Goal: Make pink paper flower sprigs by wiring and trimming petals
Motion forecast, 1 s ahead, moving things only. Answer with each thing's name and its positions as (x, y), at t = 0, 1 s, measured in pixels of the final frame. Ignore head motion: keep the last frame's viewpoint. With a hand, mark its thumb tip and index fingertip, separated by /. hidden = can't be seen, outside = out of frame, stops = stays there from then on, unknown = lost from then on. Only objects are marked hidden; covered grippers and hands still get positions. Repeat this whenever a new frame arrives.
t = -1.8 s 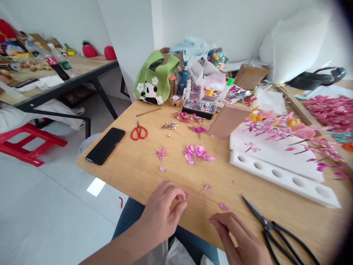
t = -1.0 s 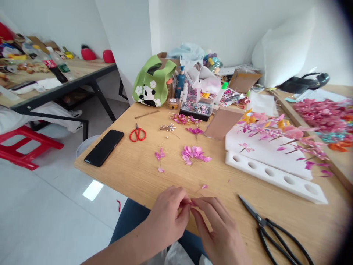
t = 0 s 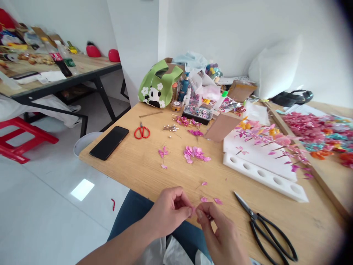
pink paper petal on wire: (194, 211) (207, 223)
left hand: (193, 211)/(191, 210) (213, 229)/(208, 217)
right hand: (199, 211)/(197, 219) (212, 222)/(210, 234)

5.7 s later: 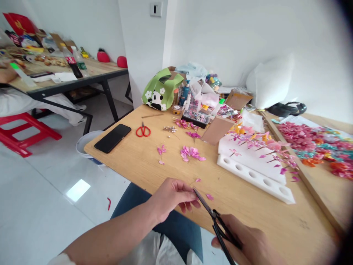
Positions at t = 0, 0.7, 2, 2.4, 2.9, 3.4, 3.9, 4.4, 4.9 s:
large black scissors: hidden (207, 169) (208, 173) (210, 172) (210, 170) (220, 162) (205, 178) (216, 163) (220, 165)
pink paper petal on wire: (195, 195) (191, 154) (191, 156) (191, 155) (192, 153) (205, 160) (203, 163) (197, 153) (201, 166)
left hand: (200, 195)/(200, 201) (195, 152)/(193, 154) (194, 153)/(194, 157) (195, 152)/(193, 156) (196, 151)/(194, 154) (207, 158)/(207, 159) (205, 157)/(202, 161) (196, 151)/(193, 152) (202, 162)/(200, 161)

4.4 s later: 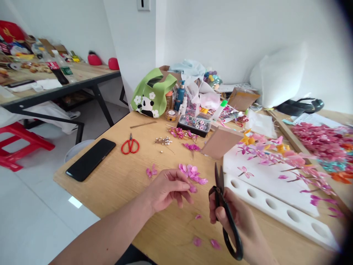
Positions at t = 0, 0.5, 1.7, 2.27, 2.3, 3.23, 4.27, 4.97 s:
large black scissors: (222, 202) (227, 207) (195, 207) (193, 205) (193, 205) (192, 205) (251, 252) (251, 252)
pink paper petal on wire: (193, 189) (200, 208) (192, 184) (190, 182) (189, 182) (188, 182) (192, 183) (197, 187)
left hand: (192, 188)/(188, 186) (201, 206)/(198, 200) (194, 182)/(191, 185) (193, 181)/(189, 182) (193, 180)/(189, 182) (191, 179)/(188, 182) (191, 181)/(189, 183) (198, 183)/(195, 190)
right hand: (215, 205)/(211, 204) (201, 209)/(207, 203) (197, 208)/(200, 216) (194, 210)/(201, 219) (193, 211)/(202, 219) (194, 207)/(204, 219) (244, 220)/(241, 212) (206, 200)/(196, 190)

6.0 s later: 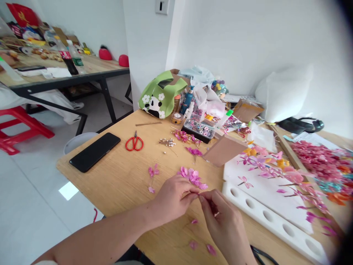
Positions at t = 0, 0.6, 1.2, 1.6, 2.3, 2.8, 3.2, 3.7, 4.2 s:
pink paper petal on wire: (199, 194) (198, 196) (198, 198) (197, 198) (201, 199) (201, 205) (190, 214) (184, 217) (183, 220)
left hand: (199, 195)/(203, 193) (194, 197)/(198, 200) (194, 200)/(201, 203) (193, 197)/(197, 202) (190, 195)/(193, 200) (184, 174)/(183, 179) (148, 145)/(149, 146) (151, 172)/(148, 175) (149, 171)/(147, 175)
right hand: (203, 198)/(200, 202) (203, 201)/(198, 202) (202, 202)/(198, 205) (200, 200)/(198, 202) (204, 199)/(202, 202) (203, 206)/(201, 207) (190, 212)/(187, 216) (184, 212)/(183, 221) (184, 208)/(183, 221)

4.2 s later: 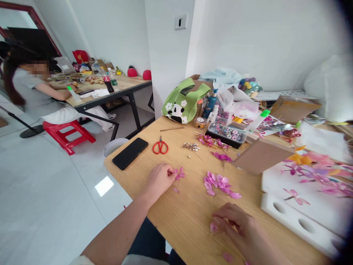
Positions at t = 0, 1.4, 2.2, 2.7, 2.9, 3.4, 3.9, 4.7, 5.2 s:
pink paper petal on wire: (213, 227) (217, 229) (221, 228) (221, 227) hidden hidden hidden hidden hidden
left hand: (175, 173)/(173, 177) (234, 206)/(232, 209) (231, 204)/(234, 211) (231, 201)/(231, 209) (227, 204)/(230, 211) (229, 208)/(233, 215) (230, 207)/(230, 215) (228, 209)/(229, 218) (229, 206)/(228, 215)
right hand: (215, 214)/(214, 228) (238, 205)/(237, 214) (240, 208)/(238, 214) (239, 205)/(235, 212) (239, 208)/(237, 216) (239, 212)/(239, 221) (239, 213)/(241, 228) (240, 214)/(238, 227) (238, 212)/(238, 225)

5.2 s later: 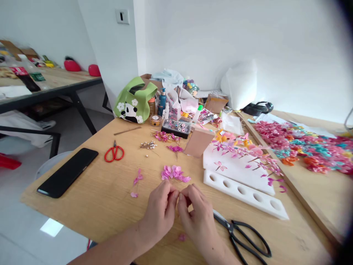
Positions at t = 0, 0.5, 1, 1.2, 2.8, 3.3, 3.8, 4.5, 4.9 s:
large black scissors: (234, 230) (234, 230) (234, 230) (234, 230) hidden hidden (194, 205) (189, 210) (192, 211)
left hand: (176, 193)/(176, 202) (176, 193)/(178, 201) (177, 193)/(178, 200) (178, 193)/(180, 198) (179, 192)/(176, 196) (176, 186)/(172, 192) (176, 184)/(172, 189) (177, 188)/(175, 192) (177, 189)/(175, 192)

